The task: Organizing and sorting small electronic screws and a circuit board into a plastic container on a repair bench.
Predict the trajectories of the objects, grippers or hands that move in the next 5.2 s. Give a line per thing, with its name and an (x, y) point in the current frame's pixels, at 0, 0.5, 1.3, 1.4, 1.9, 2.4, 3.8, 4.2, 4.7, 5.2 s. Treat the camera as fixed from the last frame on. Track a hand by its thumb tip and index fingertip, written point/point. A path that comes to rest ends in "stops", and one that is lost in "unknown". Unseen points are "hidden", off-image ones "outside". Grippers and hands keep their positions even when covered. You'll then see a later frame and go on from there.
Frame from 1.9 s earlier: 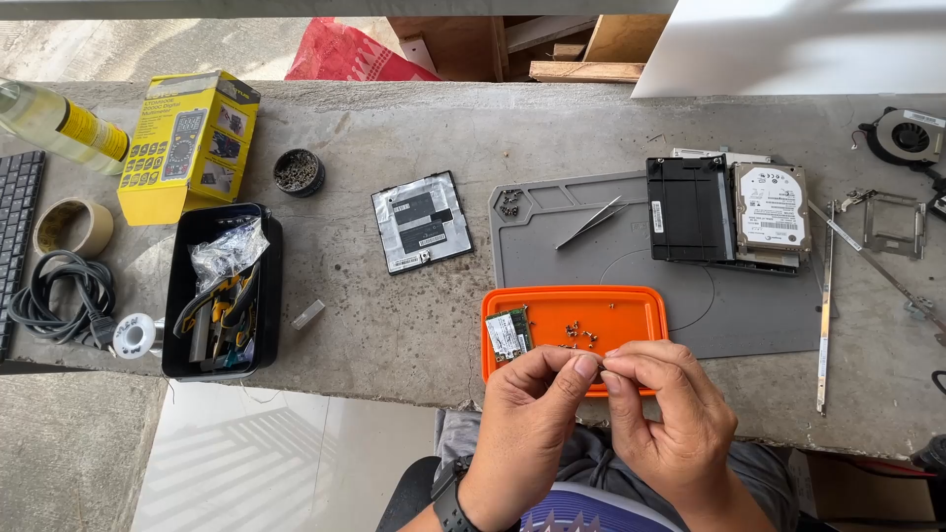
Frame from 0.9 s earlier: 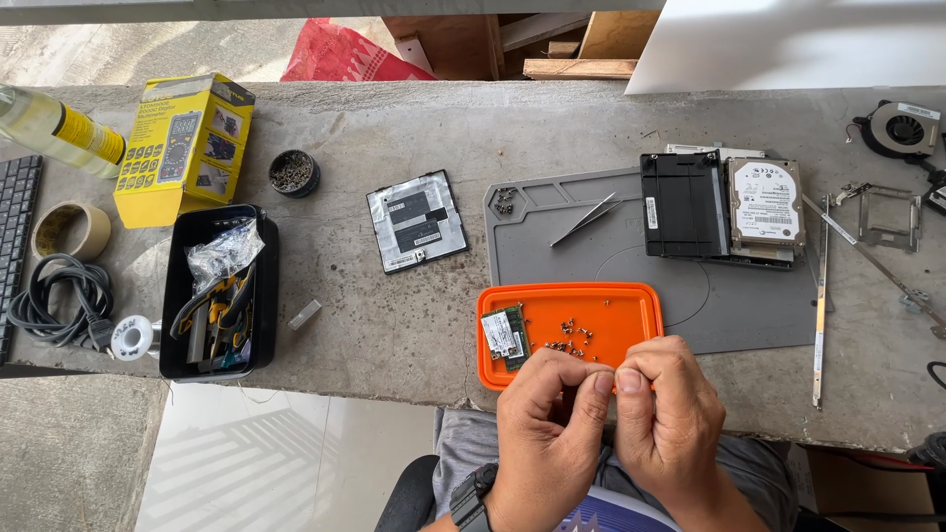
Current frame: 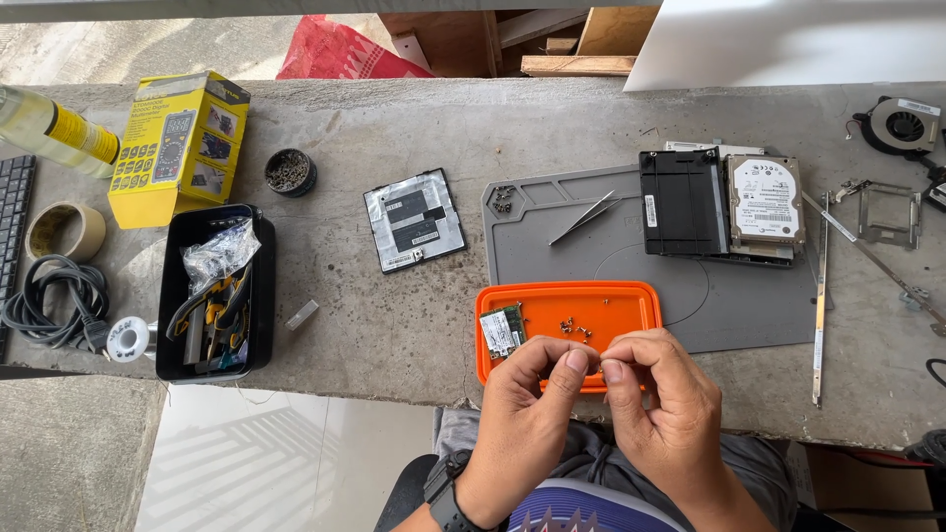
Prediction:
tiny metal screw: (599, 364) hidden hidden hidden hidden hidden (617, 390) (616, 396) hidden hidden
left hand: (582, 355)/(597, 363) (555, 327)/(566, 330) (473, 326)/(481, 330) (476, 325)/(484, 329) (504, 347)/(509, 348) (622, 384)/(623, 397) (606, 385)/(607, 402) (606, 390)/(605, 404) (612, 397)/(607, 412) (507, 206)/(500, 210)
right hand: (615, 360)/(608, 363) (620, 324)/(611, 322) (648, 365)/(642, 357) (650, 387)/(644, 379) (636, 396)/(636, 393) (647, 392)/(636, 382) (644, 395)/(623, 391) (632, 397)/(627, 399) (635, 396)/(628, 417) (617, 367)/(617, 375)

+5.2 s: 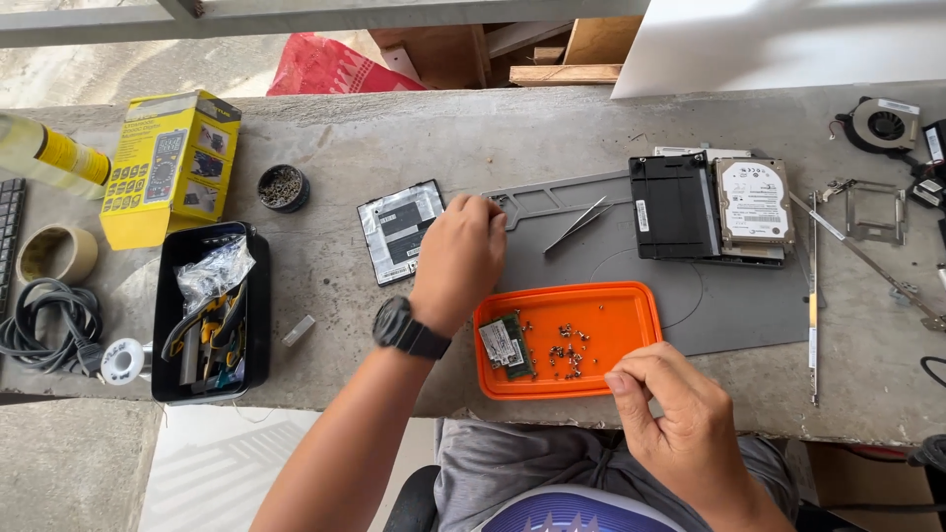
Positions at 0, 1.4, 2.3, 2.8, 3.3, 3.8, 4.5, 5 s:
tiny metal screw: hidden hidden (601, 329) (620, 322) (655, 348) (653, 350) (612, 362) (601, 364)
left hand: (501, 218)/(495, 221) (506, 331)/(511, 328) (594, 323)/(591, 346) (615, 319)/(605, 340) (581, 330)/(582, 340) (587, 327)/(570, 350) (588, 341)/(584, 367) (587, 344)/(586, 375)
right hand: (617, 376)/(617, 384) (597, 331)/(590, 329) (613, 326)/(606, 325) (629, 326)/(625, 325) (670, 350)/(665, 351) (667, 351)/(663, 352) (639, 366)/(625, 366) (622, 367)/(610, 365)

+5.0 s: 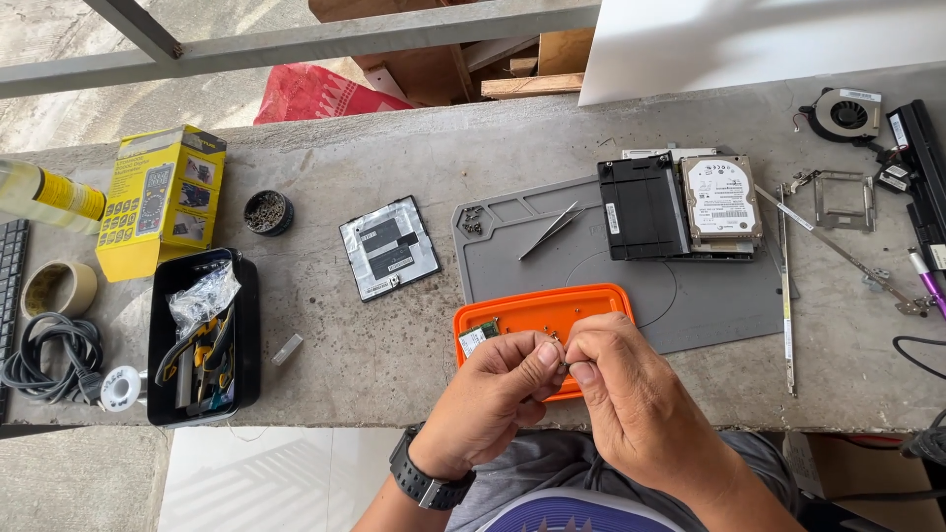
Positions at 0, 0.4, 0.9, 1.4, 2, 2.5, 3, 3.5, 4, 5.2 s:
left hand: (553, 345)/(555, 376) (558, 351)/(543, 386) (563, 350)/(552, 380) (567, 349)/(559, 380) (573, 350)/(563, 383) (560, 345)/(561, 373) (565, 361)/(573, 365) (566, 346)/(546, 387) (556, 362)/(550, 381) (475, 234)/(471, 241)
right hand: (583, 366)/(573, 364) (584, 370)/(574, 374) (588, 367)/(580, 372) (592, 360)/(587, 367) (595, 359)/(598, 372) (581, 360)/(580, 357) (584, 355)/(582, 373) (584, 357)/(578, 367) (578, 360)/(576, 382) (522, 504)/outside

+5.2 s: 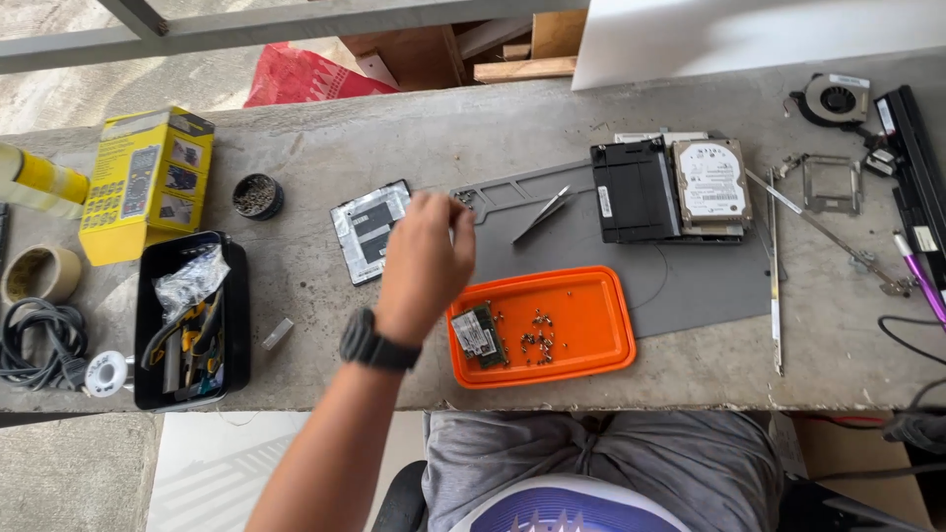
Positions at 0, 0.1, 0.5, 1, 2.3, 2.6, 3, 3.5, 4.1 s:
left hand: (469, 220)/(465, 227) (465, 204)/(462, 210) (469, 200)/(468, 205) (470, 259)/(470, 258) (447, 325)/(450, 327) stops

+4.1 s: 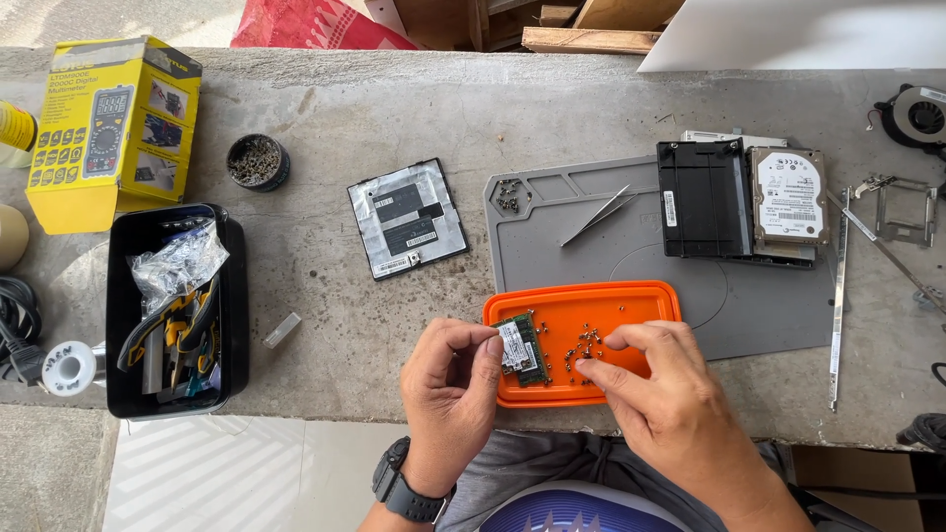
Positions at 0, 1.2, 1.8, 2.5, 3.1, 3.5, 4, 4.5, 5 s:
left hand: (495, 340)/(497, 344) (492, 339)/(495, 343) (494, 340)/(497, 345) (494, 339)/(498, 344) (526, 355)/(530, 359) (567, 340)/(569, 359) (539, 342)/(540, 356) (499, 346)/(497, 357) (482, 348)/(488, 358)
right hand: (607, 373)/(582, 362) (616, 376)/(566, 368) (609, 367)/(557, 353) (586, 346)/(582, 340) (596, 340)/(583, 345) (589, 342)/(576, 334) (587, 347)/(564, 335) (621, 336)/(621, 347) (586, 318)/(580, 306)

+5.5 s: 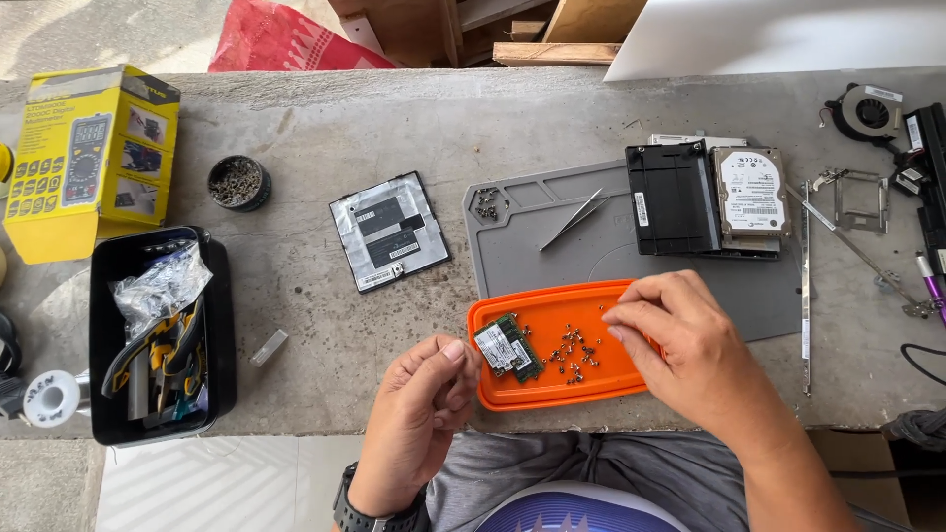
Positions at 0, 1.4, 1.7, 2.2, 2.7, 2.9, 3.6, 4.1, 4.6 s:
tiny metal screw: hidden (565, 373) (552, 368) (568, 367) (563, 387) (564, 390) (569, 392) stops
left hand: (462, 348)/(461, 378) (552, 356)/(559, 381) (543, 352)/(553, 376) (550, 360)/(550, 382) (551, 377)/(551, 394) (552, 379)/(551, 395) (558, 385)/(550, 405) (565, 390)/(556, 410) (566, 387)/(554, 411)
right hand: (615, 326)/(608, 316) (579, 373)/(577, 372) (563, 371)/(564, 366) (584, 371)/(575, 368) (585, 384)/(572, 380) (582, 388)/(568, 386) (582, 397)/(577, 399) (568, 410)/(590, 419) (584, 405)/(583, 398)

